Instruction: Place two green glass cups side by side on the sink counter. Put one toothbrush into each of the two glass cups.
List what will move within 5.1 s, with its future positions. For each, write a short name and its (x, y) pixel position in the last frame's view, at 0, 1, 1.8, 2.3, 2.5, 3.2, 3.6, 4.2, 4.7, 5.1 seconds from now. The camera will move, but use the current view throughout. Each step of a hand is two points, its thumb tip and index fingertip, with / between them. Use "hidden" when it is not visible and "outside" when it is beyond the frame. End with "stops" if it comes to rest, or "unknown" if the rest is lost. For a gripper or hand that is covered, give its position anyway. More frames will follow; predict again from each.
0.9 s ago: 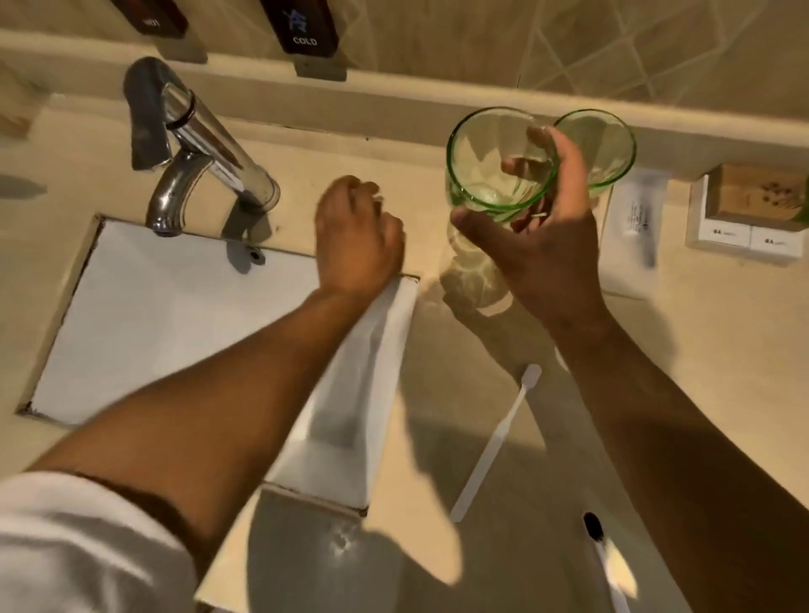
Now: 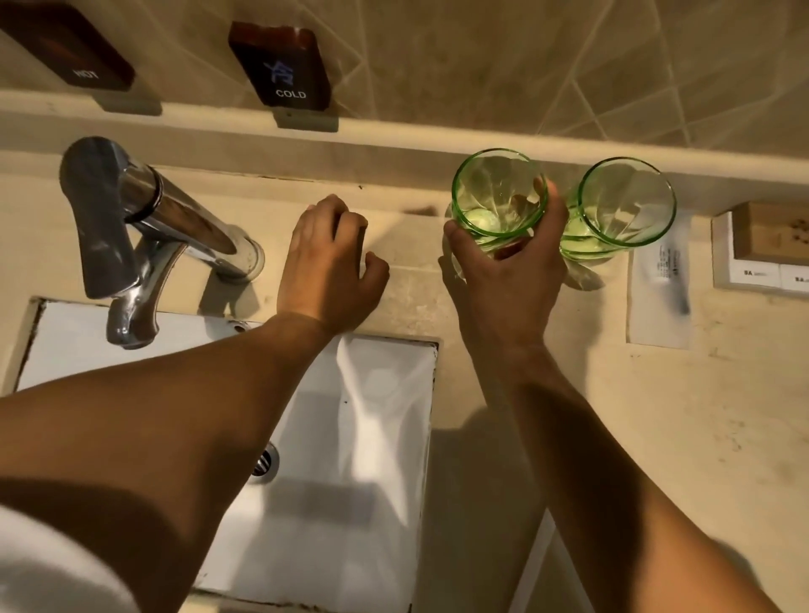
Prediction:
white toothbrush with black bristles: outside outside outside outside (699, 529) outside (742, 169) (703, 172) (706, 177) (718, 176)
left hand: (365, 253)/(351, 238) (374, 275)/(364, 264) (507, 421)/(492, 376) (501, 416)/(488, 372) stops
right hand: (438, 221)/(537, 172) (615, 442)/(616, 435) outside (652, 560)/(674, 558) (662, 472)/(673, 480) outside/(808, 144) (745, 130)/(727, 162) (694, 134)/(696, 159) (695, 138)/(692, 176) (663, 346)/(671, 397)

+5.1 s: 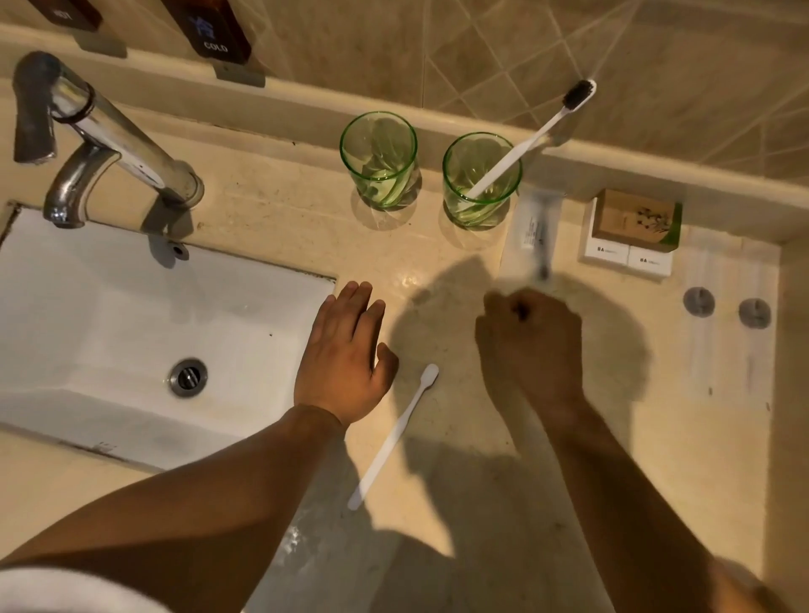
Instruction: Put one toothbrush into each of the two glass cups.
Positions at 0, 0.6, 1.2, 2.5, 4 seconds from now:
white toothbrush with black bristles: (394, 435) (386, 432) (422, 293) (418, 114) (414, 126)
right hand: (498, 290)/(499, 332) (373, 426)/(398, 432) (417, 283)/(411, 282) (424, 104)/(409, 124) (429, 113)/(416, 142)

